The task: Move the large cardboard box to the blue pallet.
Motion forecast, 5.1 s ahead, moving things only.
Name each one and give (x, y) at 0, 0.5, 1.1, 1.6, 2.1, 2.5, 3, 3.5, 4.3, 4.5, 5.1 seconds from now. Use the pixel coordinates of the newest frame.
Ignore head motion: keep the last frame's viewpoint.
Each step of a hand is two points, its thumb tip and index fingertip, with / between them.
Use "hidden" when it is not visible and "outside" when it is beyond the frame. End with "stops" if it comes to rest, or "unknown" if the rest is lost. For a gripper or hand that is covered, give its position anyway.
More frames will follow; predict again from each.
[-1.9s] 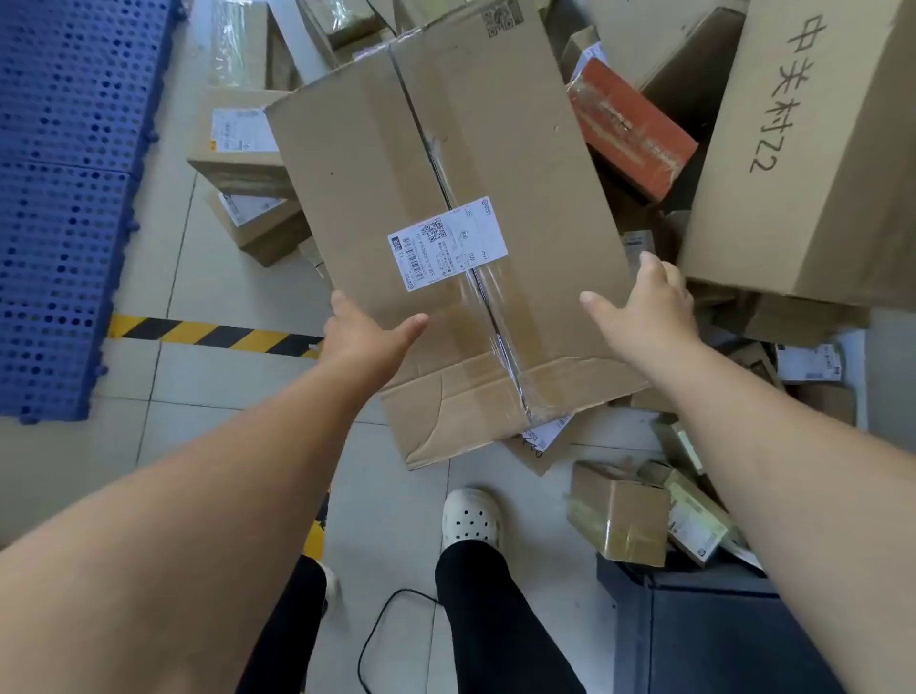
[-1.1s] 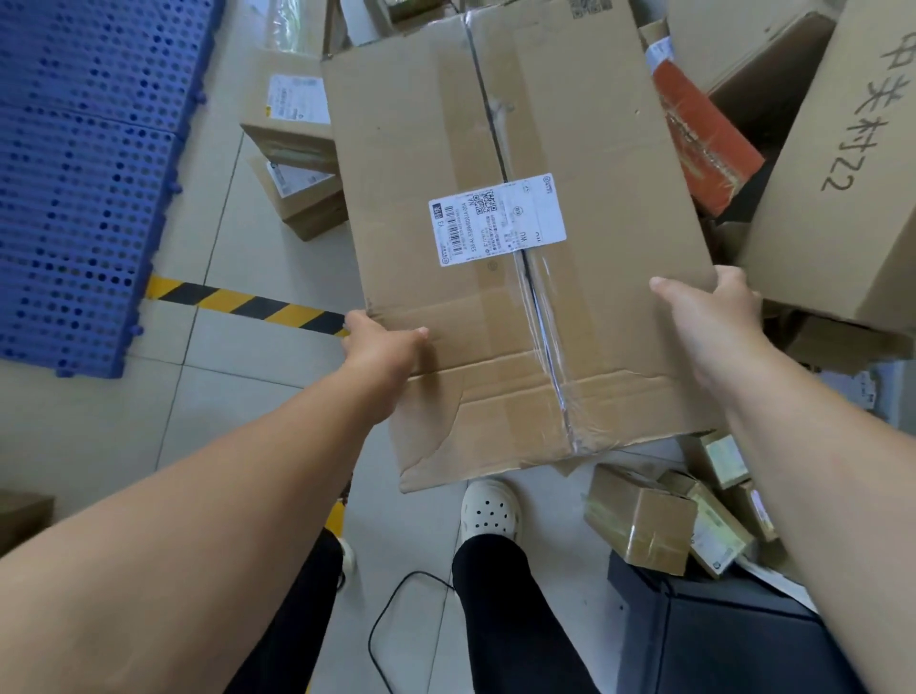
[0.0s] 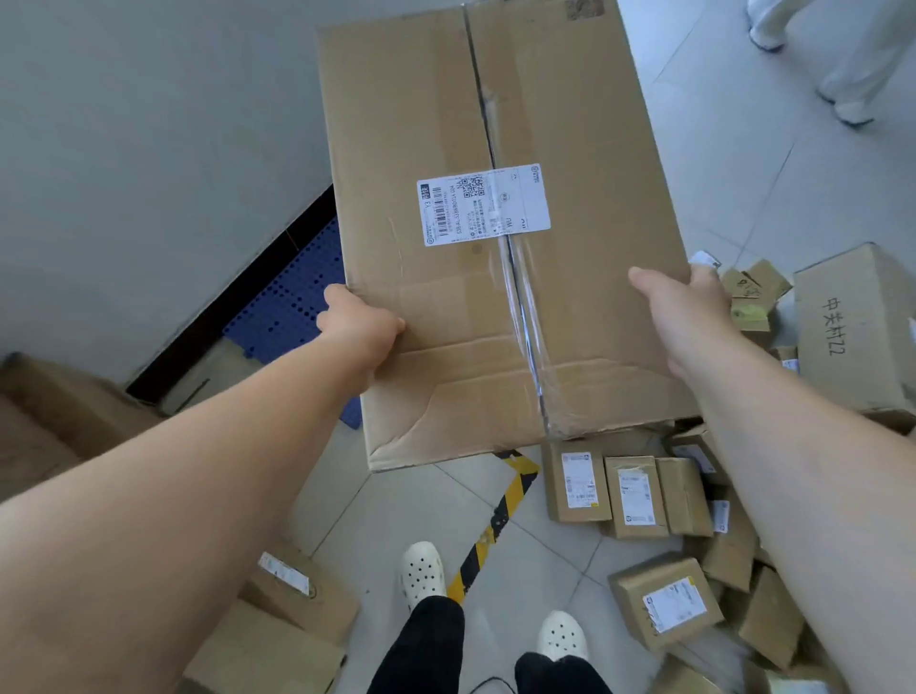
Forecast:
large cardboard box with creased, taped top: (501, 229) (478, 61) (482, 31) (465, 144) (449, 192) (453, 186) (464, 174) (465, 164) (453, 156) stops
left hand: (396, 314)/(353, 299) (383, 166)/(340, 160) (421, 136)/(391, 132) (420, 198)/(397, 194) (415, 227)/(394, 224) (415, 214)/(393, 216) (450, 221)/(450, 226) (467, 216)/(470, 183) (461, 197)/(464, 172) (462, 198)/(463, 172) (519, 200)/(522, 171)
right hand: (631, 262)/(663, 262) (605, 77)/(629, 99) (574, 29)/(592, 57) (521, 143)/(537, 156) (496, 185)/(514, 188) (513, 197)/(540, 185) (511, 194)/(538, 189) (478, 234)/(512, 200) (481, 219)/(506, 182) (480, 219)/(505, 182) (528, 213)/(547, 197)

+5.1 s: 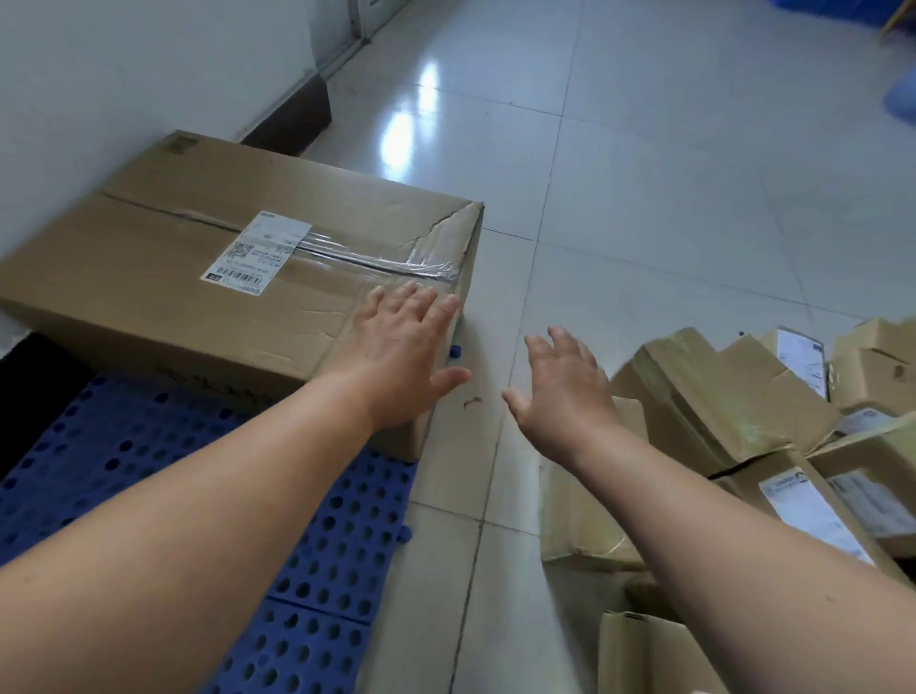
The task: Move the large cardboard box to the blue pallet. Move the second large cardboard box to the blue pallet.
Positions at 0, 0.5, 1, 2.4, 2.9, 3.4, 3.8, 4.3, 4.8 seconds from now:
left hand: (471, 361)/(454, 281) (750, 421)/(743, 320) outside unknown
right hand: (502, 381)/(531, 327) (808, 463)/(861, 397) outside unknown

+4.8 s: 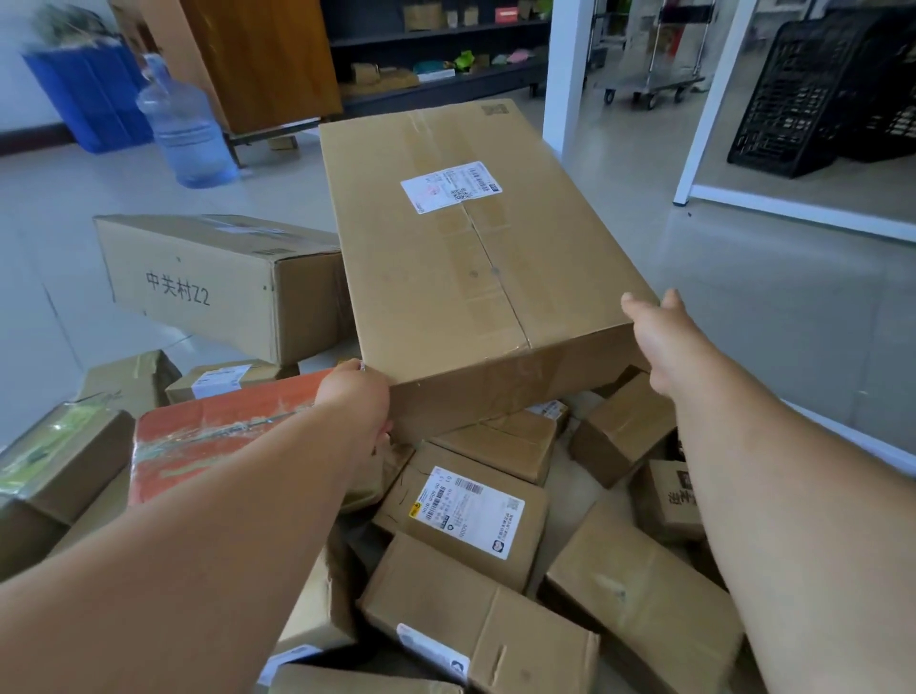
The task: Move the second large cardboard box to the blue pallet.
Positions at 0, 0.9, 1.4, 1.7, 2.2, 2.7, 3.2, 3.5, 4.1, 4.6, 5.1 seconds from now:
large cardboard box with smooth top: (479, 258) (485, 344) (449, 285) (274, 136) outside hidden hidden hidden hidden hidden hidden
left hand: (387, 397)/(373, 387) (290, 398)/(267, 416) (91, 384)/(127, 381) outside unknown
right hand: (633, 295)/(681, 291) (667, 344)/(695, 345) (766, 214)/(798, 223) outside/(674, 17) outside unknown

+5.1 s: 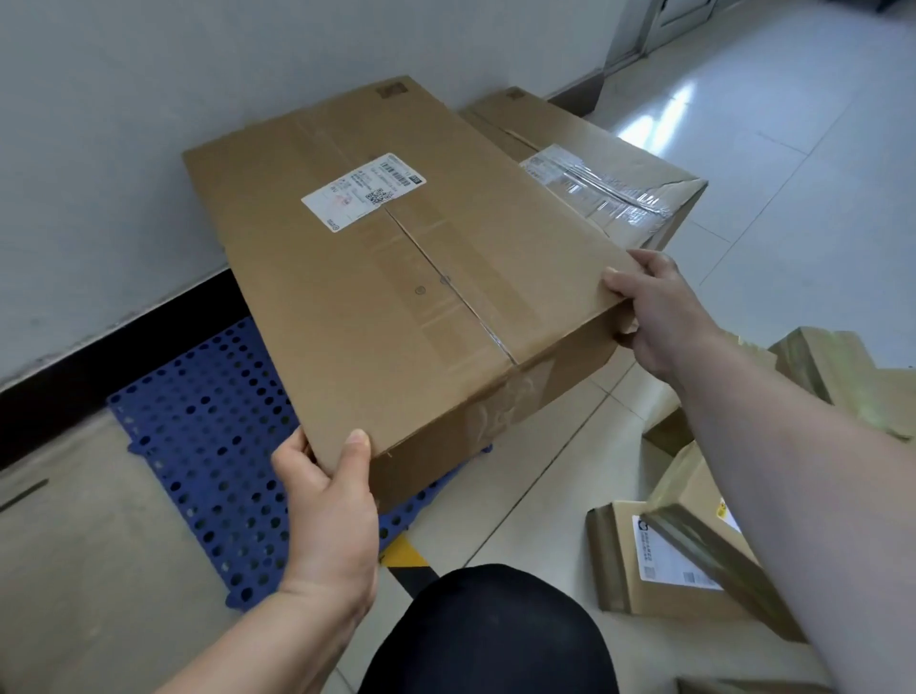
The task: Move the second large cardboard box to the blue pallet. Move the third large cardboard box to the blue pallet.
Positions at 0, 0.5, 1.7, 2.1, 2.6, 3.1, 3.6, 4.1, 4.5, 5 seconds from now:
large cardboard box with smooth top: (415, 279) (419, 315) (416, 277) (569, 272) stops
left hand: (351, 427)/(318, 417) (404, 399)/(360, 384) (445, 334)/(398, 275) (595, 325)/(596, 254) (857, 402)/(886, 316) outside outside outside outside outside
right hand: (603, 272)/(616, 252) (523, 359)/(561, 329) (536, 331)/(570, 309) (676, 375)/(703, 332) outside outside outside outside outside outside

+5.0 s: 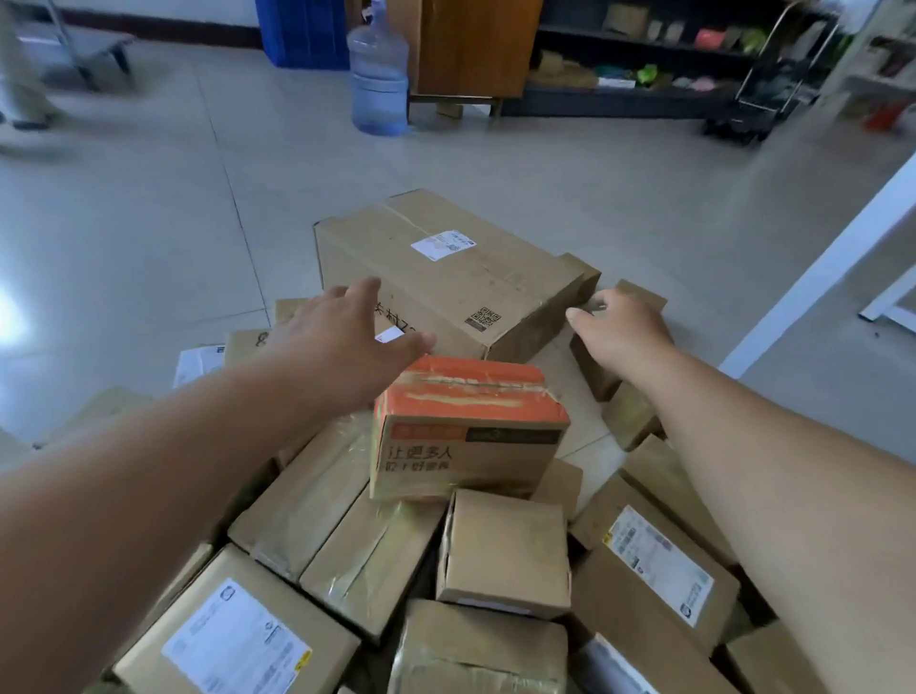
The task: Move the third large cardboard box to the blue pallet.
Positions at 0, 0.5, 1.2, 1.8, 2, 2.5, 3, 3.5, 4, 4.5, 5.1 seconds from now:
large cardboard box with worn edges: (451, 272) (451, 272) (462, 288) (476, 274) (478, 250) (431, 195) (256, 161) outside hidden hidden hidden
left hand: (432, 323)/(385, 283) (511, 310)/(470, 313) (489, 322)/(486, 331) (453, 260)/(441, 271) (447, 243)/(430, 256) (387, 184)/(362, 196) (121, 160)/(91, 174) unknown
right hand: (573, 303)/(592, 298) (588, 278)/(599, 273) (559, 266)/(581, 263) (566, 227)/(573, 231) (572, 206)/(580, 208) (554, 152)/(565, 156) (434, 112)/(450, 122) outside unknown

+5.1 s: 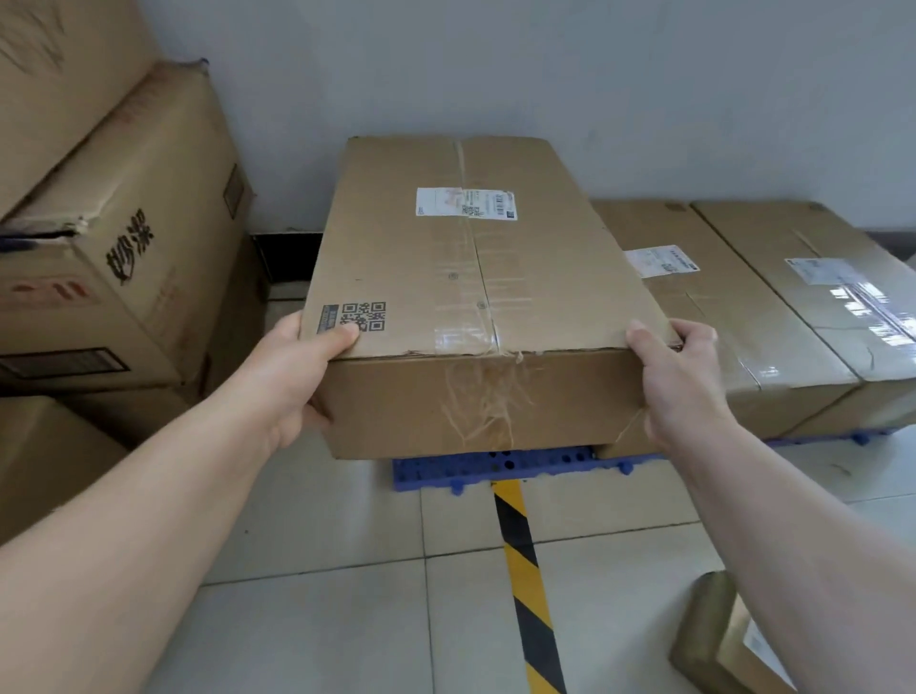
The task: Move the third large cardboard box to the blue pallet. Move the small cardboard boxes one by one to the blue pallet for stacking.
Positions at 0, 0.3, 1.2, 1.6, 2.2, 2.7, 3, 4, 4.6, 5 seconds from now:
large cardboard box with worn edges: (479, 286) (469, 331) (480, 321) (438, 321) stops
small cardboard box with white and yellow label: (913, 657) (913, 657) (913, 657) (913, 657) (913, 657) (913, 657) (913, 657) outside outside outside
left hand: (353, 324)/(346, 312) (380, 394)/(344, 371) (436, 432)/(397, 369) (552, 416)/(506, 334) outside/(890, 465) outside outside outside outside outside/(886, 401)
right hand: (634, 318)/(663, 318) (587, 365)/(617, 348) (567, 444)/(561, 380) (624, 437)/(641, 389) outside outside outside outside outside outside

